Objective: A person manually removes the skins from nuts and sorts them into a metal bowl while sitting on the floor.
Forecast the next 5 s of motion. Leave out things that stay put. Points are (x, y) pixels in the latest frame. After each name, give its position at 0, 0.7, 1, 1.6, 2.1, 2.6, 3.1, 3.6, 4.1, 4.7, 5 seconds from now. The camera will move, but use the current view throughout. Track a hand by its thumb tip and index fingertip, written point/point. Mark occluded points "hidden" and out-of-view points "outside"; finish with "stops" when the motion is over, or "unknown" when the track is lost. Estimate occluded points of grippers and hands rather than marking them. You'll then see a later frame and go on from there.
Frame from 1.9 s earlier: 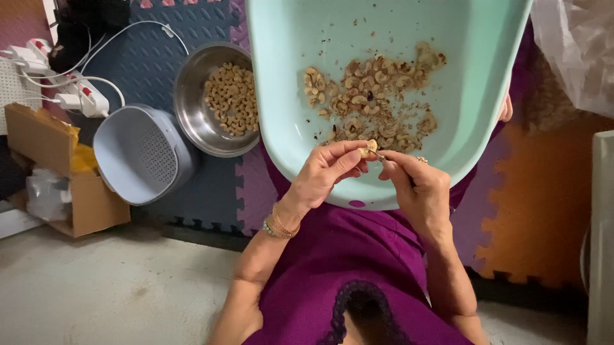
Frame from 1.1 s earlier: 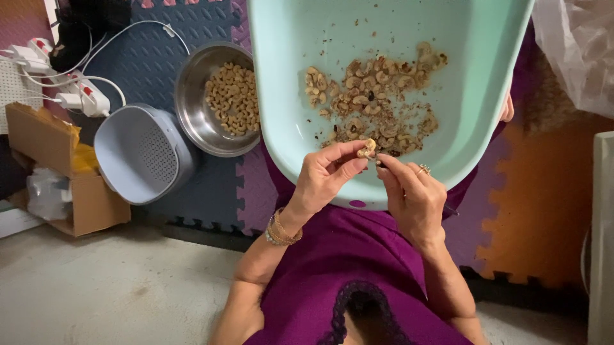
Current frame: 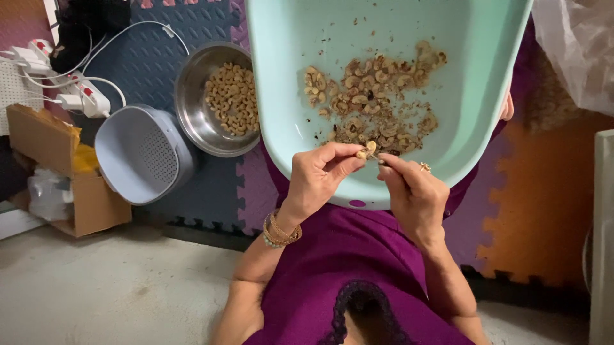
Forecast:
small peeling knife with dark handle: (381, 161) (374, 159) (374, 160) (395, 145) (385, 155) (384, 162) (380, 162) (383, 163) (385, 160) (394, 173) (386, 172)
cashew nut: (368, 150) (365, 148) (363, 150) (358, 161) (367, 159) (367, 151) (367, 150) (367, 152) (367, 154) (369, 161) (367, 161)
left hand: (361, 161)/(361, 148) (359, 157)/(359, 149) (358, 158)/(359, 151) (350, 170)/(352, 163) (363, 166)/(363, 150) (363, 160)/(358, 145) (363, 159)/(356, 146) (363, 160)/(358, 147) (361, 161)/(357, 148) (362, 159)/(367, 145) (358, 160)/(366, 144)
right hand: (385, 165)/(382, 158) (380, 162)/(377, 154) (379, 162)/(378, 154) (401, 149)/(400, 140) (377, 163)/(374, 153) (387, 166)/(384, 152) (385, 166)/(384, 154) (388, 166)/(386, 153) (392, 163)/(388, 150) (380, 180)/(378, 169) (387, 177)/(380, 167)

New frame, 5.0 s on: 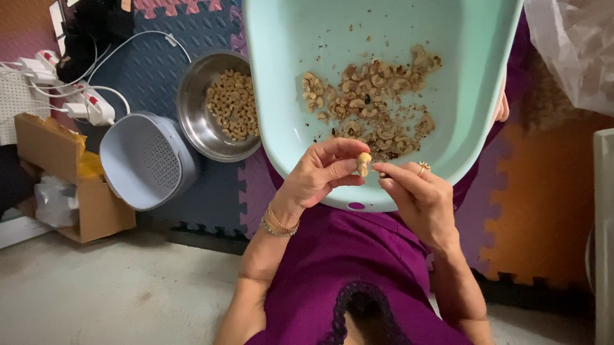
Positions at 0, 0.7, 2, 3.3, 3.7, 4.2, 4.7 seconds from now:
small peeling knife with dark handle: (383, 174) (376, 176) (388, 178) (362, 186) (368, 179) (386, 168) (423, 164)
cashew nut: hidden hidden hidden hidden hidden (353, 162) (387, 165)
left hand: (355, 162)/(363, 147) (358, 165)/(367, 152) (357, 155)/(363, 142) (336, 134)/(343, 128) (325, 134)/(329, 129) (359, 181)/(358, 160) (384, 184)/(389, 153)
right hand: (383, 179)/(377, 169) (382, 176)/(377, 166) (390, 180)/(386, 172) (364, 192)/(362, 184) (368, 190)/(370, 178) (375, 175)/(377, 157) (428, 175)/(416, 158)

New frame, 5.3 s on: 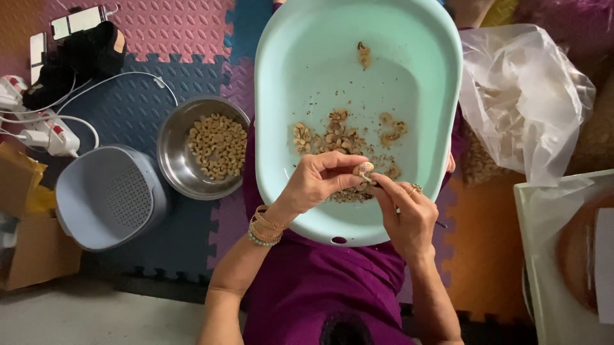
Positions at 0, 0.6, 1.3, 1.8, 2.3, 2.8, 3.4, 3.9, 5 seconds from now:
left hand: (362, 182)/(365, 159) (363, 180)/(364, 159) (357, 178)/(362, 156) (357, 178)/(358, 158) (361, 189)/(364, 171) (358, 180)/(358, 161) stops

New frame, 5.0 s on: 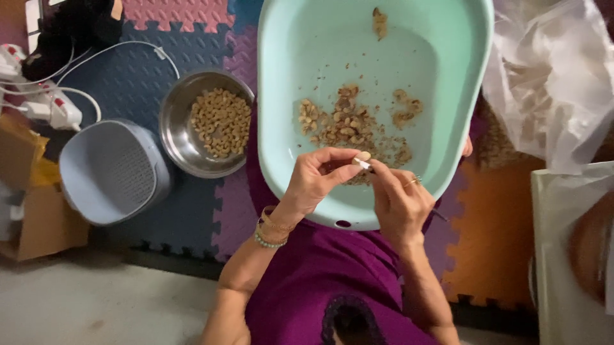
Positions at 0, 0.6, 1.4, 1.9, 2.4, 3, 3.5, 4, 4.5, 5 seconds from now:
small peeling knife with dark handle: (369, 168) (305, 191) (371, 150) (376, 157) (372, 163) (370, 169) stops
cashew nut: (362, 158) (296, 185) (362, 154) (362, 146) (360, 146) (361, 155) stops
left hand: (363, 169)/(360, 151) (293, 197)/(293, 182) (356, 157)/(360, 144) (358, 147)/(362, 134) (364, 161)/(361, 134) (363, 172)/(363, 146) (364, 173)/(363, 146) (368, 175)/(368, 146) (365, 176)/(364, 147) (365, 174)/(362, 145)
right hand: (379, 170)/(373, 162) (311, 196)/(310, 185) (366, 161)/(365, 153) (376, 163)/(374, 150) (379, 170)/(371, 159) (377, 173)/(371, 164) stops

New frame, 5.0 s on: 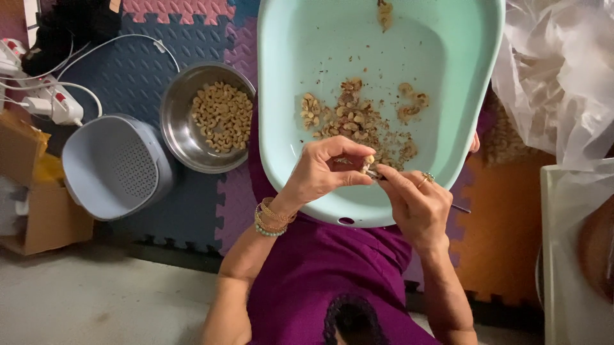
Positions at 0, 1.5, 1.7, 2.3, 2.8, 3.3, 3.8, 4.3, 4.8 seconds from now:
small peeling knife with dark handle: (377, 175) (383, 179) (390, 175) (378, 178) (379, 173) (384, 175) (378, 178) (376, 174) (390, 177)
left hand: (371, 183)/(369, 151) (368, 186)/(371, 155) (365, 185)/(367, 155) (371, 188)/(369, 157) (368, 186)/(370, 155) (366, 186)/(368, 154) (369, 181)/(362, 152) (368, 178)/(359, 151) (364, 169)/(362, 155)
right hand: (388, 177)/(381, 170) (392, 183)/(383, 183) (396, 179)/(390, 174) (384, 181)/(382, 174) (386, 173)/(383, 167) (389, 179)/(389, 169) (381, 181)/(381, 174) (381, 175)/(381, 169) (374, 188)/(379, 167)

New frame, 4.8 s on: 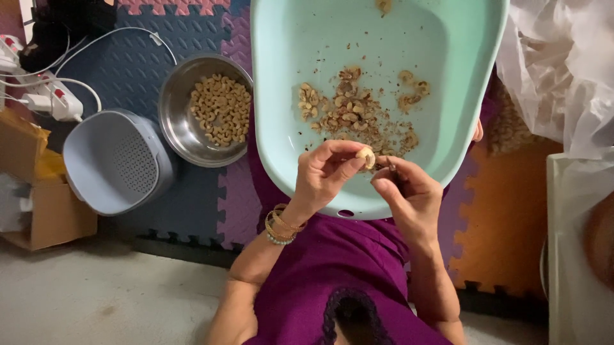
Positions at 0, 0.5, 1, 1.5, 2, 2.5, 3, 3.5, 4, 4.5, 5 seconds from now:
small peeling knife with dark handle: (391, 170) (401, 170) (385, 164) (379, 171) (377, 171) (375, 172) (373, 166) (377, 164) (376, 168) (373, 167) (369, 163)
cashew nut: (366, 157) (374, 171) (372, 159) (372, 158) (369, 158) (368, 159) (363, 157) (364, 160) (365, 159) (365, 158) (362, 154)
left hand: (363, 162)/(361, 147) (368, 172)/(371, 162) (369, 170)/(369, 155) (370, 171)/(368, 153) (369, 173)/(365, 155) (368, 172)/(364, 154) (363, 170)/(360, 153) (362, 171)/(362, 156) (364, 169)/(359, 154) stops
right hand: (374, 181)/(379, 160) (381, 170)/(378, 162) (394, 172)/(388, 152) (385, 177)/(381, 162) (385, 178)/(381, 162) (385, 178)/(379, 162) (377, 173)/(371, 156) (385, 172)/(375, 155) (383, 175)/(377, 158) (380, 174)/(374, 158) (378, 169)/(373, 153)

